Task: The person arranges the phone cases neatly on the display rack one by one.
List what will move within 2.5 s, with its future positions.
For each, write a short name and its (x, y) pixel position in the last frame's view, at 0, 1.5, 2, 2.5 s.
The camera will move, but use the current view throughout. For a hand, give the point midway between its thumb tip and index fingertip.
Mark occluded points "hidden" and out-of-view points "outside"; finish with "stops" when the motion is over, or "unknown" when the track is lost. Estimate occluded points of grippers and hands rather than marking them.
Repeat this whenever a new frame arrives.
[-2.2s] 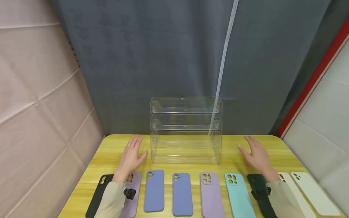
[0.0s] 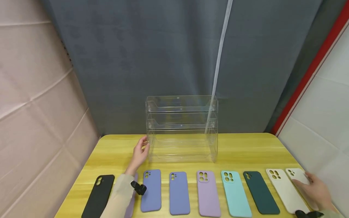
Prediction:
white phone case with small camera cutout: (304, 187) (301, 171) (288, 157) (268, 144)
right hand: (303, 177) (301, 160) (286, 148) (267, 136)

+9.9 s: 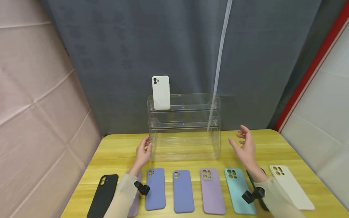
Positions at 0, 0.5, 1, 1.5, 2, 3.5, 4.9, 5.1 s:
cream phone case with large camera cutout: (291, 187) (291, 187) (291, 187) (290, 186) (290, 186) (273, 164) (238, 119) hidden
right hand: (237, 133) (259, 150) (282, 163) (285, 172) (283, 175) (269, 147) (235, 105) unknown

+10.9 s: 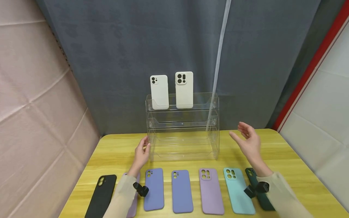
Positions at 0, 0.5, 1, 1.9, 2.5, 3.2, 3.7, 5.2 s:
dark green phone case: (263, 189) (263, 189) (263, 189) (263, 189) (263, 189) (264, 185) (262, 175) (240, 120)
right hand: (236, 129) (252, 147) (260, 166) (259, 173) (259, 175) (262, 170) (262, 160) (241, 104)

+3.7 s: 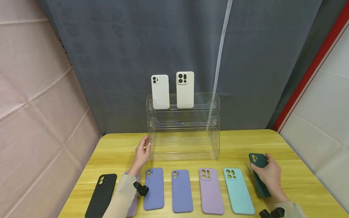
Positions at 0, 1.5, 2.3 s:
dark green phone case: (262, 175) (241, 120) (223, 88)
right hand: (262, 161) (241, 105) (223, 72)

